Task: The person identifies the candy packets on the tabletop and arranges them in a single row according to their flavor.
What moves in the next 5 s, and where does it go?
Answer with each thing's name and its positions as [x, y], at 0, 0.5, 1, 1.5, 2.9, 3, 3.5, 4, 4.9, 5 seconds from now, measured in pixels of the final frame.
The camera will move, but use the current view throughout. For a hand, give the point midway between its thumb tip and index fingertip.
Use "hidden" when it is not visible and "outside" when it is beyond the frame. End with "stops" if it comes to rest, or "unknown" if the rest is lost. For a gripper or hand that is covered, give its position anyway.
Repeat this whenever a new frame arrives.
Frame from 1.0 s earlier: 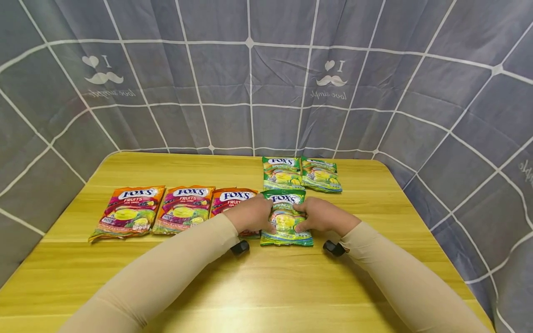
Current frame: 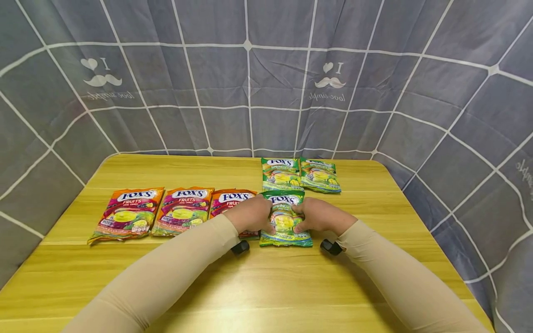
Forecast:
left hand: [269, 224] [270, 225] [270, 225] [269, 225] [270, 224] [269, 226] [268, 228] [267, 228] [268, 174] [269, 174]
right hand: [290, 221] [290, 221] [290, 221] [290, 221] [290, 221] [290, 221] [289, 221] [289, 221] [286, 170] [284, 169]

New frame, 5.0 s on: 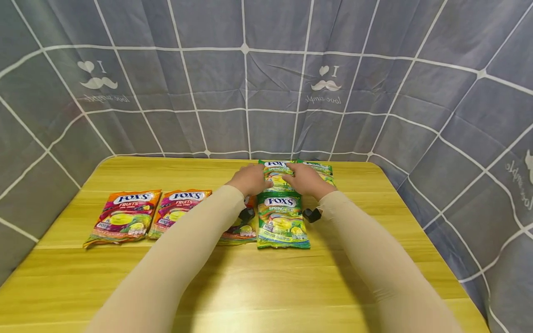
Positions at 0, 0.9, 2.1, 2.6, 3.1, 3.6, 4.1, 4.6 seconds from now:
green Fox's candy packet: [278, 176] [278, 176] [287, 157] [298, 158] [313, 180] [329, 208] [331, 219] [334, 221]
left hand: [266, 176] [269, 179] [276, 160] [289, 158] [304, 174] [318, 201] [321, 215] [323, 219]
right hand: [281, 170] [282, 179] [296, 158] [307, 159] [323, 177] [336, 203] [337, 217] [342, 225]

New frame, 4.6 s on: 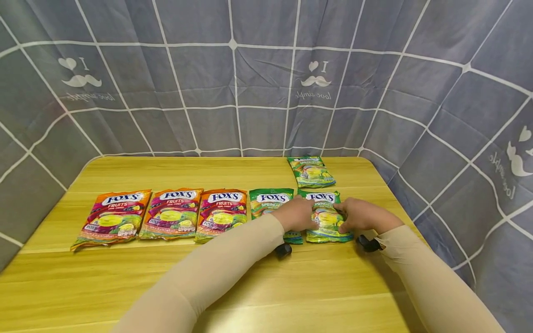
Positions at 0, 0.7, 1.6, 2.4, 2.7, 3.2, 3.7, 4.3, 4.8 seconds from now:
left hand: [315, 214] [316, 216] [315, 221] stops

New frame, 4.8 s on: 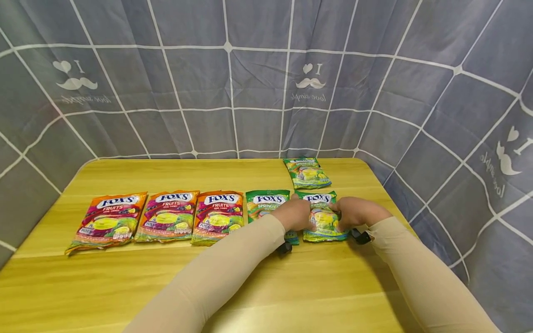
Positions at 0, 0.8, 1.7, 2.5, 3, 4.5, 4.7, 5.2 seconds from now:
green Fox's candy packet: [322, 217] [319, 212] [322, 206] stops
green Fox's candy packet: [307, 173] [307, 173] [307, 173] [308, 173] [308, 173] [311, 174] [316, 168] [346, 180]
left hand: [310, 224] [307, 228] [305, 190] [298, 176] [300, 177] [300, 170] [304, 165] [336, 177]
right hand: [331, 220] [331, 219] [329, 184] [321, 172] [319, 175] [317, 172] [324, 168] [355, 178]

